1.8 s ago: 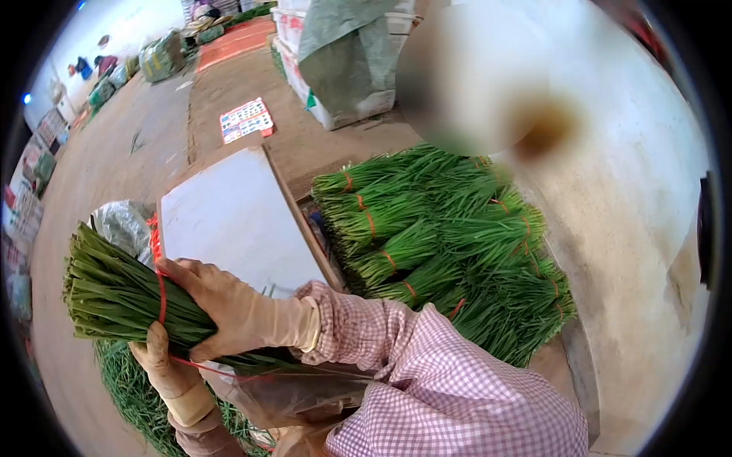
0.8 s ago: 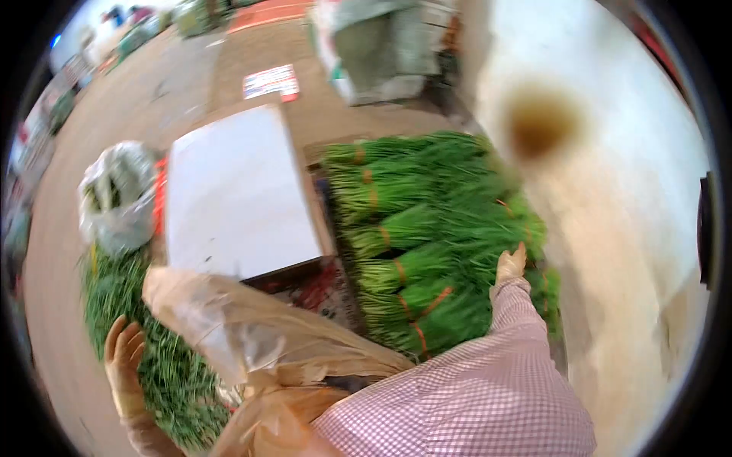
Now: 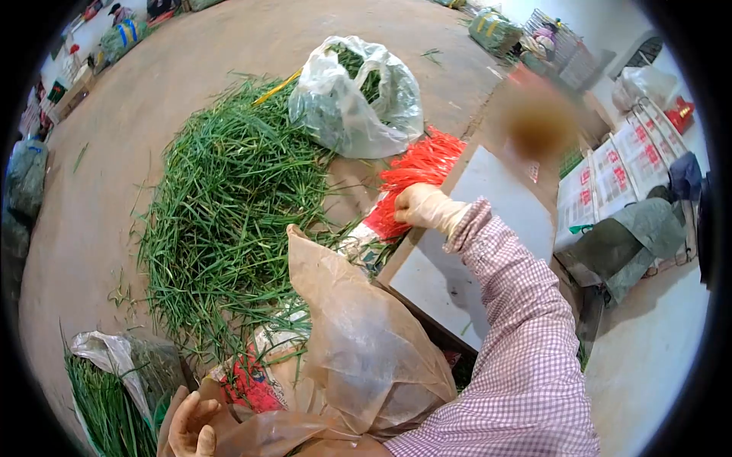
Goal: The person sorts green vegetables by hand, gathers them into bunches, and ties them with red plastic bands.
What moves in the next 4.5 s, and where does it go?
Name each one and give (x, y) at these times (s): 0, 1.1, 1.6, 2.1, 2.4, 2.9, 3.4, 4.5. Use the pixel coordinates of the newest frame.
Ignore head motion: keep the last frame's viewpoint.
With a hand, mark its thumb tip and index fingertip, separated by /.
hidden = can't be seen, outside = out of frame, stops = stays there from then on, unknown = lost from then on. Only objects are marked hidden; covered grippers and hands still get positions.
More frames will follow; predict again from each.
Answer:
red plastic band: hidden hidden hidden hidden (438, 363) (548, 350) hidden hidden
left hand: (212, 428)/(194, 399) (225, 422)/(209, 395) (266, 425)/(241, 398) (260, 430)/(237, 400) unknown
right hand: (399, 219)/(400, 213) (424, 357)/(423, 357) (407, 340)/(409, 338) (408, 360)/(409, 361) (437, 369)/(439, 366) (567, 333)/(570, 325) (463, 272)/(462, 254) outside

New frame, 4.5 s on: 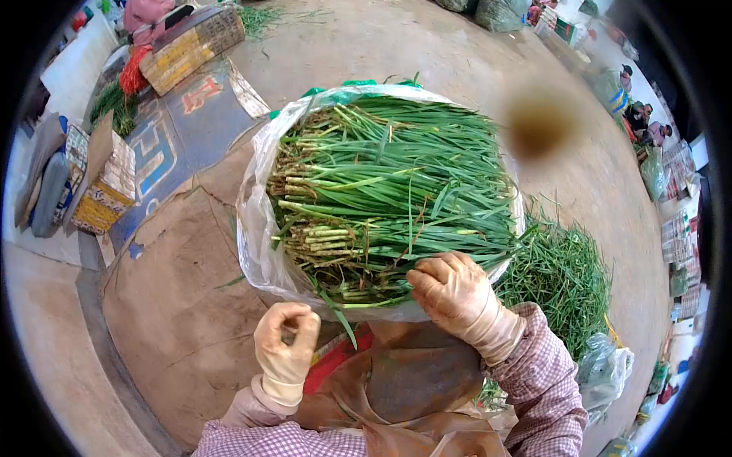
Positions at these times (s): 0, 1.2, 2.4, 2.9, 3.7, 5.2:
loose bunch of green chives: hidden (327, 249) (377, 234) (416, 216) (542, 384) (587, 305)
left hand: (306, 313)/(299, 309) (303, 261)/(295, 229) (268, 194)/(273, 151) (353, 197)/(361, 156) (648, 406)/(671, 296) (580, 317)/(577, 300)
right hand: (425, 292)/(418, 278) (352, 255)/(333, 228) (370, 246)/(360, 212) (420, 223)/(429, 194) (658, 350)/(655, 343) (556, 362)/(536, 334)

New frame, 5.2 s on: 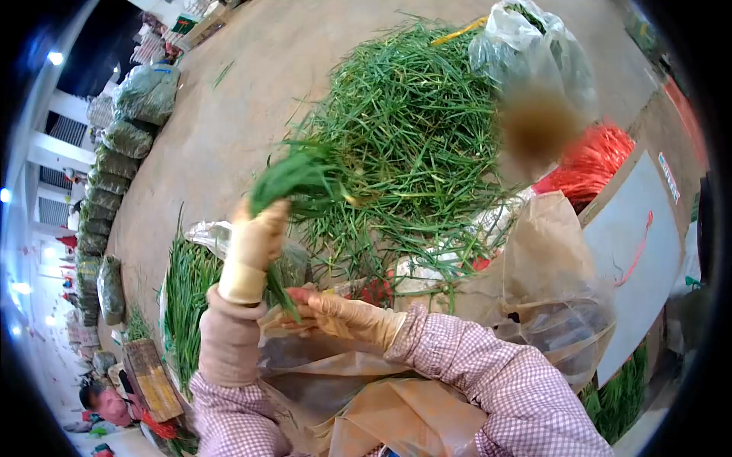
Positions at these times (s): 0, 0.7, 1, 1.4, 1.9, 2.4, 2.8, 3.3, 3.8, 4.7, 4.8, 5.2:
loose bunch of green chives: (292, 189) (282, 339) (288, 353) (289, 355) (289, 358) (281, 355) (286, 352) (275, 362) (275, 366) (273, 358) stops
left hand: (294, 214)/(286, 203) (266, 408)/(258, 384) (268, 422)/(268, 398) (283, 423)/(276, 403) (272, 424)/(284, 413) (266, 419)/(286, 419) (281, 419)/(292, 414) (276, 430)/(288, 421) (274, 432)/(283, 432) (274, 423)/(286, 423) (274, 423)/(284, 427) (282, 428)/(292, 426)
right hand: (313, 294)/(287, 300) (323, 229)/(326, 234) (358, 196)/(360, 196) (335, 240)/(329, 238) (326, 237)/(325, 233) (330, 236)/(333, 241) (325, 320)/(319, 312) (300, 372)/(279, 364) (279, 319)/(278, 318) (388, 244)/(385, 238) (379, 278)/(372, 252) (365, 347)/(356, 335)

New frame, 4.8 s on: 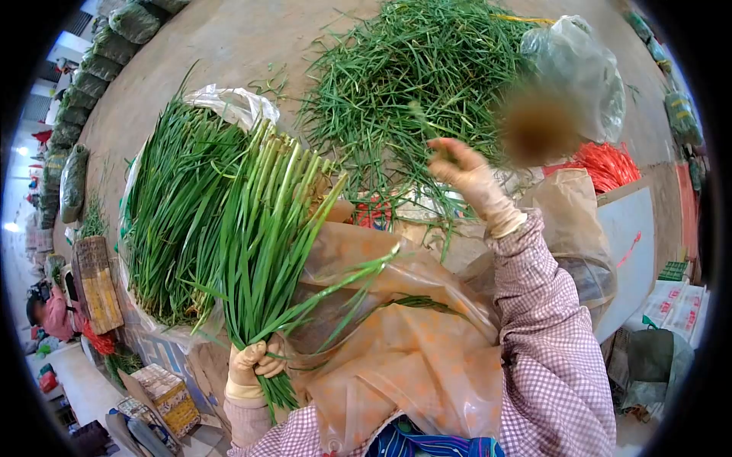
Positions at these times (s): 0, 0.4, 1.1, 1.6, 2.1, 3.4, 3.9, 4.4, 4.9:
loose bunch of green chives: (269, 246) (272, 246) (287, 251) (286, 249) (300, 251) (328, 275) (333, 276) (317, 292) (303, 268)
left hand: (251, 338)/(265, 344) (259, 347)/(272, 345) (275, 347)/(272, 327) (279, 344)/(274, 327) (282, 346)/(270, 317) (271, 360)/(264, 298) (280, 361)/(266, 304) (277, 365)/(268, 309) (245, 345)/(244, 288)
right hand: (429, 174)/(423, 147) (385, 252)/(376, 237) (395, 244)/(390, 244) (391, 224)/(392, 246) (421, 167)/(425, 156) (429, 78)/(425, 86) (432, 151)/(434, 150) (408, 151)/(413, 157) (435, 129)/(434, 140)

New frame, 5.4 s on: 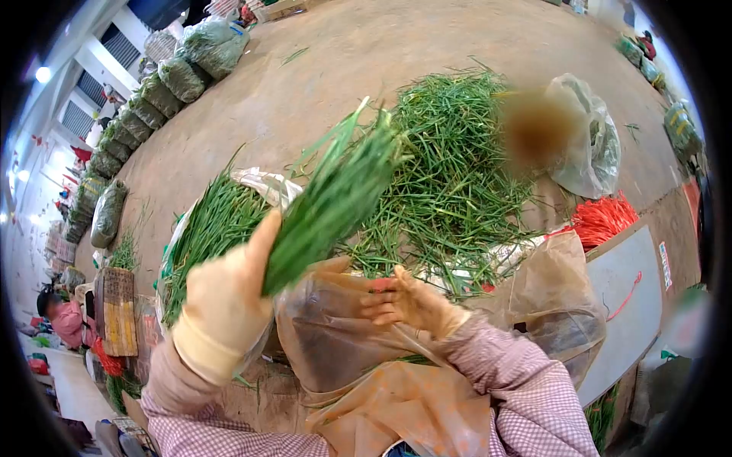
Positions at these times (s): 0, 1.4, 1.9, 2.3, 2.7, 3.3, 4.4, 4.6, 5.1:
loose bunch of green chives: (328, 206) (373, 359) (370, 359) (382, 347) (382, 342) hidden (384, 341) stops
left hand: (262, 287)/(274, 221) (363, 328)/(379, 323) (369, 336)/(385, 324) (377, 348)/(380, 324) (388, 360)/(386, 321) unknown
right hand: (399, 264)/(373, 286) (399, 307)/(387, 300) (382, 317)/(379, 307) (478, 236)/(482, 221) (417, 334)/(424, 327) (485, 273)/(479, 266) (476, 242)/(474, 231) (418, 279)/(401, 263) (418, 296)/(412, 279)

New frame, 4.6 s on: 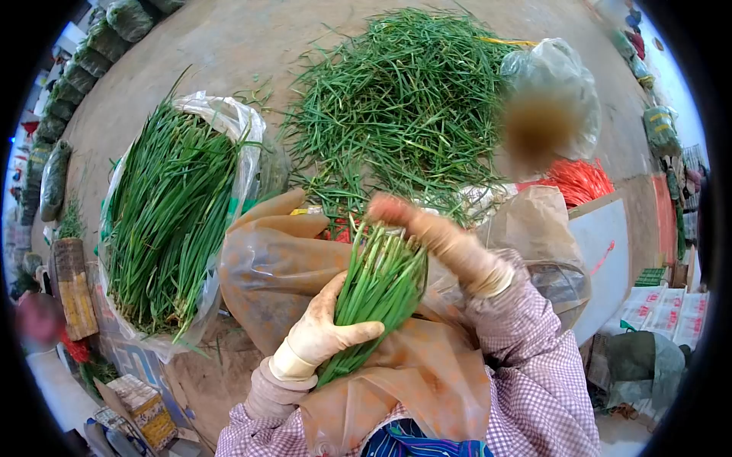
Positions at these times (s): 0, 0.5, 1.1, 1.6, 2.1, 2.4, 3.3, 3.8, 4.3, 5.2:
loose bunch of green chives: (372, 297) (373, 299) (367, 315) (362, 317) (368, 316) (358, 311) (375, 321) (487, 249) (491, 261) (486, 268)
left hand: (383, 325)/(372, 272) (380, 307)/(371, 276) (370, 296)/(389, 280) (392, 305)/(391, 272) (392, 306)/(393, 285) (387, 299)/(389, 280) (412, 312)/(412, 295) (357, 309)/(361, 260) (414, 276)/(419, 261) (455, 282)/(451, 265)
right hand: (418, 221)/(389, 199) (415, 242)/(398, 219) (399, 252)/(383, 225) (395, 239)/(372, 222) (378, 243)/(372, 245) (472, 154)/(455, 155) (405, 255)/(383, 238) (597, 188)/(593, 176) (605, 223)/(605, 206) (588, 226)/(587, 211)

